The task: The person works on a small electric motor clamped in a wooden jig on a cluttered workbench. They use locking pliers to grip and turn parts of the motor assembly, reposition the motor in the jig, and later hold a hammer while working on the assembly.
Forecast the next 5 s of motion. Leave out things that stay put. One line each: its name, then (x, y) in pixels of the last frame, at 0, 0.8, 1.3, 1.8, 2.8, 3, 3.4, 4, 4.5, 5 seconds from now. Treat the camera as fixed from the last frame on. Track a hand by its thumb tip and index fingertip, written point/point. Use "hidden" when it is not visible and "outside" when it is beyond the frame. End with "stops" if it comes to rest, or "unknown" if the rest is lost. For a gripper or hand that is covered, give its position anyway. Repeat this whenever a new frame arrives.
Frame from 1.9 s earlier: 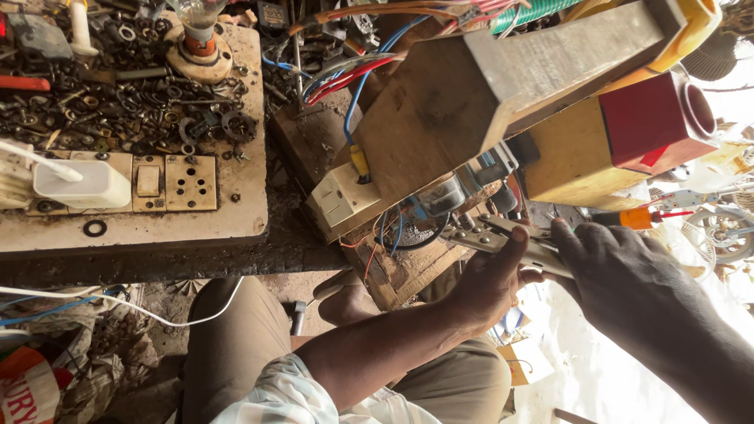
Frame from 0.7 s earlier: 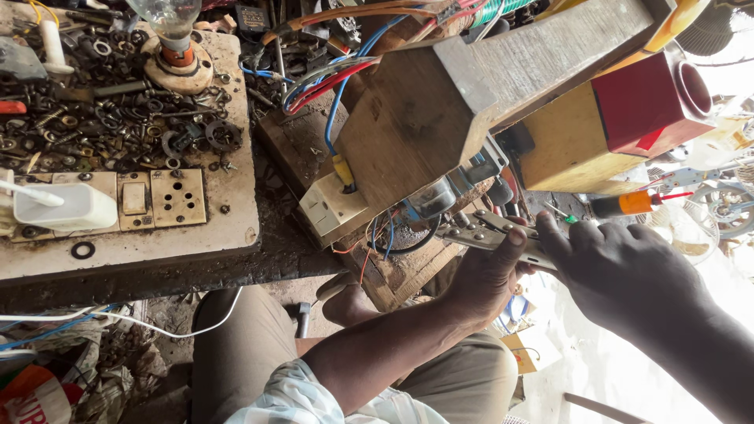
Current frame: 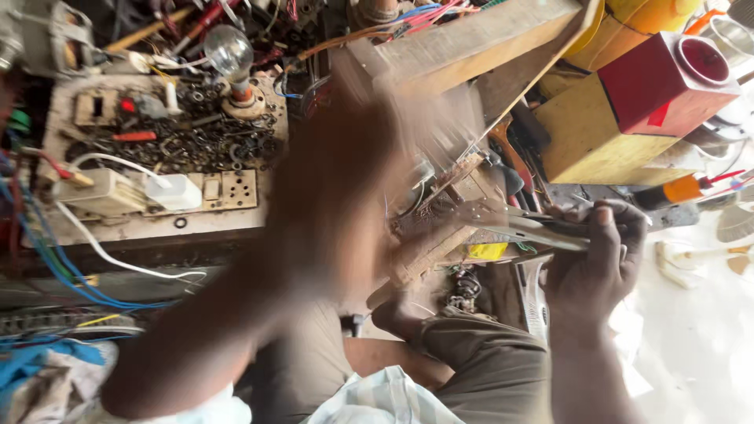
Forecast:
steel locking pliers: (533, 228) (517, 224) (510, 235) (450, 261) (434, 256) (430, 267) (472, 276) (512, 247) (516, 239) (520, 243)
left hand: (467, 246)/(450, 167) (431, 23)/(415, 44) (425, 24)/(411, 54) (422, 24)/(408, 49) (441, 308)/(448, 290) (439, 308)/(448, 288) (503, 333)/(526, 275) (546, 249)/(544, 229) (546, 241)/(553, 219) (550, 248)/(560, 228)
right hand: (606, 211)/(607, 206) (598, 218)/(611, 204) (582, 236)/(598, 232) (442, 323)/(447, 309) (394, 357)/(409, 328) (397, 357)/(406, 333) (462, 329)/(535, 318) (595, 269)/(612, 229) (604, 251)/(599, 218) (597, 256)/(594, 230)

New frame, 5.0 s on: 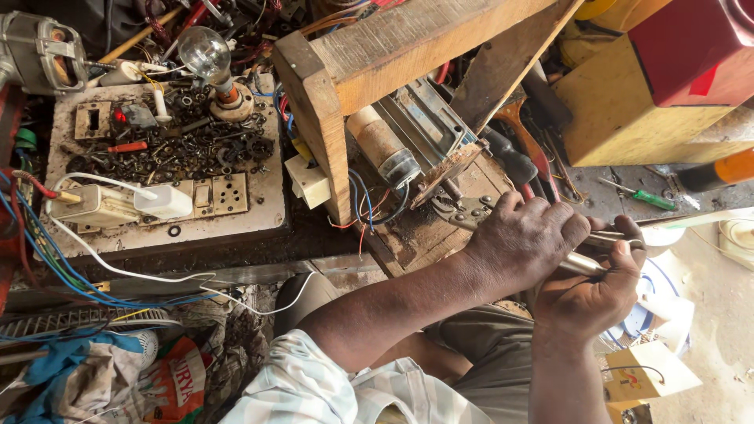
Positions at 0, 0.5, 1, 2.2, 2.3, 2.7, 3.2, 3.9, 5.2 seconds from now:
steel locking pliers: (536, 236) (532, 236) (529, 239) (458, 293) (459, 294) (460, 294) (466, 292) (523, 244) (517, 240)
left hand: (570, 241)/(580, 219) (569, 235)/(584, 217) (566, 235)/(570, 223) (488, 286)/(481, 276) (489, 287)/(481, 276) (493, 290)/(486, 279) (499, 304)/(502, 272) (570, 256)/(593, 221) (548, 270)/(548, 247)
right hand: (626, 250)/(623, 220) (645, 260)/(616, 245) (582, 256)/(617, 242) (456, 355)/(478, 352) (453, 355)/(483, 355) (453, 352)/(485, 349) (453, 349)/(481, 344) (586, 297)/(613, 277) (598, 279)/(600, 266)

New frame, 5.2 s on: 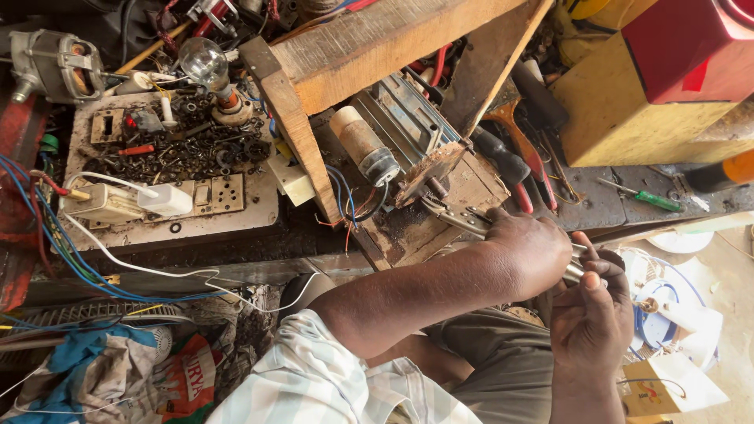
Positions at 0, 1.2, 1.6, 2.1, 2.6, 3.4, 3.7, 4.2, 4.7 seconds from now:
steel locking pliers: (512, 241) (516, 237) (554, 238) (527, 237) (468, 276) (489, 272) (505, 258) (493, 257) (475, 260)
left hand: (544, 272)/(546, 249) (568, 245)/(565, 244) (589, 237)/(577, 241) (580, 245)/(585, 223) (493, 304)/(496, 284) (527, 299)/(543, 268) (552, 288)/(552, 262) (533, 285)/(541, 264) (516, 297)/(527, 279)
right hand: (594, 280)/(597, 268) (601, 278)/(610, 274) (620, 264)/(616, 257) (594, 287)/(615, 260) (458, 341)/(502, 332) (488, 332)/(564, 337) (542, 326)/(602, 281) (543, 314)/(580, 273) (500, 318)/(553, 281)

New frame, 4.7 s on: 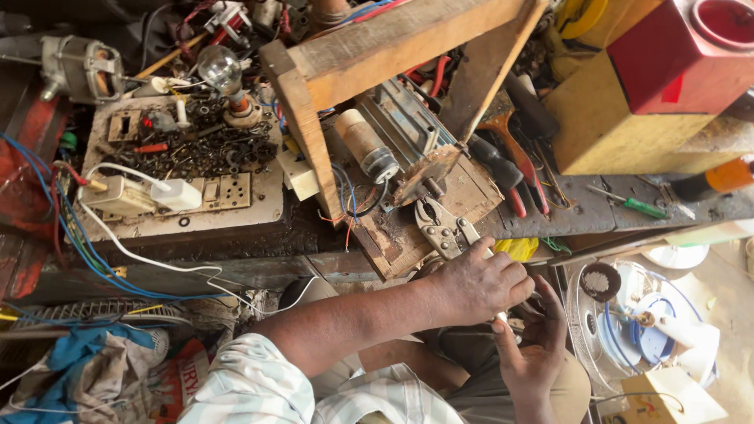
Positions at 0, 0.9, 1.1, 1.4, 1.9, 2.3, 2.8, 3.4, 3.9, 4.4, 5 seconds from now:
steel locking pliers: (471, 265) (469, 264) (468, 266) (470, 264) (498, 250) (499, 246) (501, 249) (483, 261) (487, 259) (490, 288) (528, 237)
left hand: (510, 300)/(521, 283) (502, 298)/(507, 286) (502, 298)/(509, 285) (507, 298)/(515, 281) (533, 294)/(536, 260) (546, 271)/(557, 241) (548, 272)/(562, 243) (527, 285)/(552, 255) (528, 282)/(555, 252) (535, 331)/(563, 277) (561, 269)/(569, 264)
right hand: (495, 321)/(546, 285) (482, 330)/(522, 286) (484, 331)/(525, 284) (487, 328)/(535, 279) (533, 295)/(559, 252) (552, 285)/(578, 246) (542, 296)/(574, 249) (502, 322)/(555, 278) (518, 314)/(550, 278) (536, 405)/(597, 319) (553, 298)/(590, 272)

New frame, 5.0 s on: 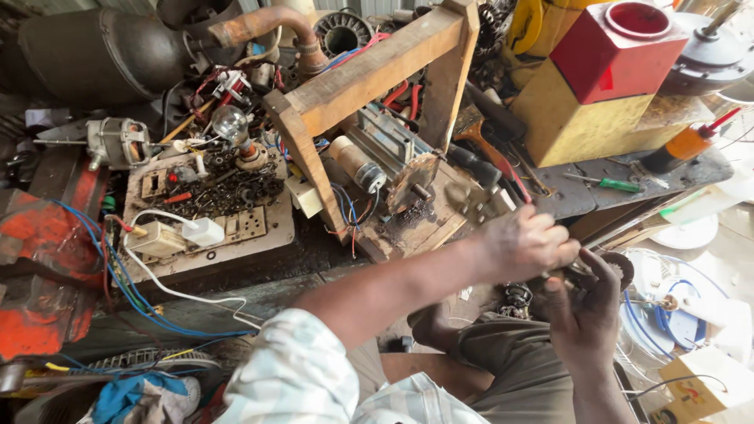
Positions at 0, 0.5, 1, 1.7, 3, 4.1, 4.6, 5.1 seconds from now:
steel locking pliers: (518, 230) (503, 128) (491, 127) stops
left hand: (554, 254)/(561, 248) (547, 141)/(544, 129) (423, 119)/(437, 92) (405, 162)/(407, 130) (398, 161)/(403, 138) (414, 172)/(410, 127) (420, 168)/(417, 126) (422, 170)/(419, 127)
right hand: (553, 282)/(582, 253) (552, 206)/(562, 184) (411, 228)/(418, 219) (408, 226)/(418, 221) (406, 225)/(415, 223) (419, 215)/(426, 213) (430, 215)/(435, 207) (434, 220)/(435, 212)

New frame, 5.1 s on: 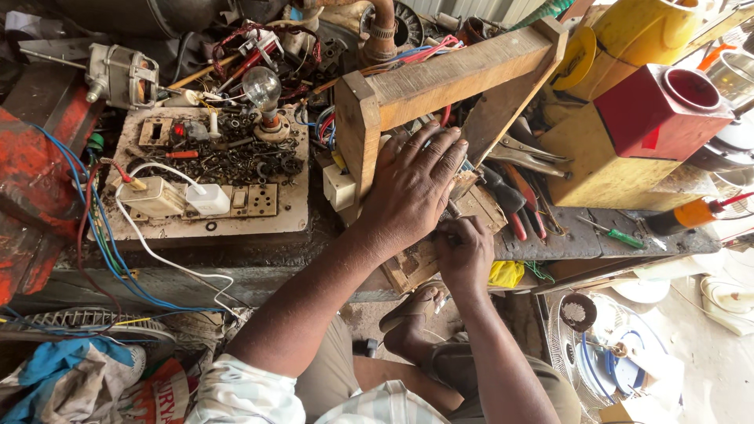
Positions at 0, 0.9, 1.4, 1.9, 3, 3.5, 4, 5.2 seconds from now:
thin metal rod: hidden hidden hidden hidden (452, 231) (531, 300) (580, 234) (469, 171)
right hand: (441, 233)/(444, 226) (440, 232)/(447, 224) (440, 234)/(450, 225) (440, 234)/(447, 222) (453, 241)/(457, 236) (539, 313)/(542, 308) (594, 258)/(599, 259) (476, 180)/(478, 178)

